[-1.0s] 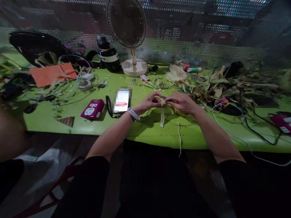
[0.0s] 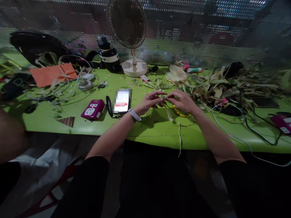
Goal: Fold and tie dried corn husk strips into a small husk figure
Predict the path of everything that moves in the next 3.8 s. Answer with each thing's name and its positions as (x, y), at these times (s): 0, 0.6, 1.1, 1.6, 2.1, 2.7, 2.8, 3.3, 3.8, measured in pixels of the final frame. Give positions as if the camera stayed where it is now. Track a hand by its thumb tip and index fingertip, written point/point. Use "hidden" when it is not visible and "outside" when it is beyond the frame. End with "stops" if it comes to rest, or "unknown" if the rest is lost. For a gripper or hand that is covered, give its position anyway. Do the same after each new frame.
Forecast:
folded corn husk figure: (165, 102) (164, 103) (165, 106) (163, 95) (163, 96) (160, 94) (162, 94) (161, 95) (159, 92)
left hand: (165, 100)/(165, 95) (166, 99)/(161, 100) (165, 105)/(164, 105) (162, 94)/(160, 95) (164, 96)/(161, 93) (161, 94)/(159, 90) (162, 95)/(161, 91) (164, 95)/(163, 96) (161, 93)/(158, 94)
right hand: (167, 99)/(166, 100) (168, 98)/(167, 98) (169, 95)/(167, 96) (187, 81)/(184, 77) (158, 105)/(159, 104) (160, 103)/(163, 103) (168, 92)/(168, 96) (167, 93)/(170, 101) (169, 91)/(172, 99)

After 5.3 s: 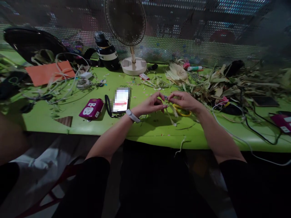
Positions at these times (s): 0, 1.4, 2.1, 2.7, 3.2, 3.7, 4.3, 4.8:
folded corn husk figure: (167, 104) (165, 110) (163, 102) (163, 101) (162, 94) (162, 97) (165, 102) (166, 103)
left hand: (168, 108)/(165, 102) (167, 110)/(163, 113) (166, 98)/(163, 103) (168, 100)/(163, 105) (165, 94)/(160, 96) (165, 94)/(160, 99) (166, 104)/(165, 106) (166, 103)/(167, 104)
right hand: (167, 101)/(167, 102) (165, 99)/(163, 98) (166, 99)/(168, 102) (168, 95)/(169, 94) (163, 100)/(167, 106) (163, 107)/(169, 111) (164, 96)/(164, 97) (164, 96)/(164, 99)

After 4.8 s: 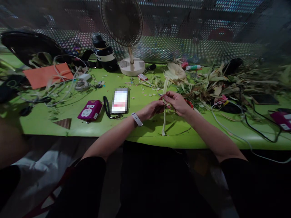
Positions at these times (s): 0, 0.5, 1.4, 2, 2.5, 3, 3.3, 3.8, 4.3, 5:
folded corn husk figure: (164, 103) (164, 104) (165, 106) (160, 96) (160, 94) (162, 99) (160, 96) stops
left hand: (165, 103)/(166, 104) (165, 107)/(168, 110) (166, 102)/(165, 105) (160, 93)/(162, 94) (159, 92)/(160, 93) (154, 88)/(153, 92) (162, 91)/(161, 100) (162, 95)/(162, 93) (162, 96)/(161, 95) (160, 96)/(163, 96)
right hand: (162, 96)/(162, 99) (161, 98)/(162, 100) (167, 92)/(170, 97) (173, 87)/(174, 88) (163, 98)/(165, 96) (167, 94)/(166, 96) (166, 96)/(163, 97) (166, 96)/(167, 94) (166, 98)/(164, 97) (166, 96)/(164, 96)

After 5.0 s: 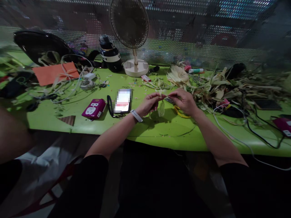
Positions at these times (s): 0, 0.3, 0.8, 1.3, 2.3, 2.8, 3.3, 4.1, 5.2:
folded corn husk figure: (162, 99) (165, 101) (162, 95) (162, 97) (168, 98) (169, 99) (171, 100) (172, 101) (167, 96)
left hand: (163, 98)/(165, 97) (166, 97)/(166, 101) (162, 92)/(163, 97) (166, 99)/(162, 103) (171, 105)/(166, 107) (171, 105)/(164, 110) (172, 109)/(168, 110) (171, 109)/(169, 108) (165, 94)/(167, 99)
right hand: (169, 97)/(167, 98) (170, 96)/(168, 96) (163, 102)/(164, 104) (165, 97)/(169, 102) (167, 93)/(170, 98) (167, 94)/(170, 99) (170, 92)/(172, 97) (165, 98)/(166, 100) (173, 86)/(169, 93)

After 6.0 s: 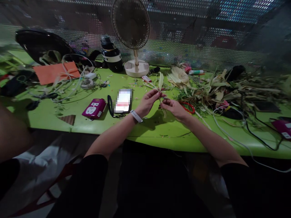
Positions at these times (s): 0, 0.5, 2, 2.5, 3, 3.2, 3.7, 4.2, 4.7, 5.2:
folded corn husk figure: (161, 93) (164, 95) (157, 92) (166, 101) (168, 100) (167, 95) (162, 98) (162, 102) (164, 98) (165, 99)
left hand: (162, 93)/(163, 92) (165, 97)/(164, 99) (158, 92)/(157, 91) (166, 109)/(162, 108) (171, 106)/(167, 108) (168, 100)/(163, 101) (164, 102)/(161, 102) (165, 107)/(164, 102) (165, 97)/(161, 98) (165, 101)/(162, 99)
right hand: (159, 105)/(160, 105) (166, 99)/(165, 100) (163, 106)/(165, 107) (170, 94)/(170, 95) (169, 93)/(171, 95) (167, 94)/(170, 93) (165, 103)/(165, 104) (164, 101)/(164, 103) (167, 97)/(167, 99) (167, 96)/(171, 99)

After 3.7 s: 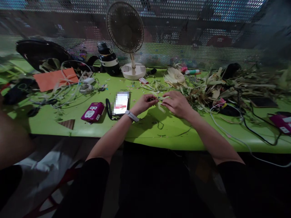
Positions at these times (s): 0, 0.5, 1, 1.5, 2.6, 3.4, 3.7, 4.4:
left hand: (161, 102)/(158, 103) (162, 107)/(161, 103) (161, 98)/(157, 99) (162, 101)/(159, 100) (157, 95)/(150, 94) (164, 101)/(156, 96) (165, 103)/(157, 98) (165, 106)/(158, 100)
right hand: (162, 104)/(162, 105) (161, 102)/(162, 104) (163, 98)/(164, 99) (163, 96)/(167, 99) (170, 97)/(167, 90) (161, 99)/(164, 105) (162, 100)/(166, 105) (163, 99)/(168, 94)

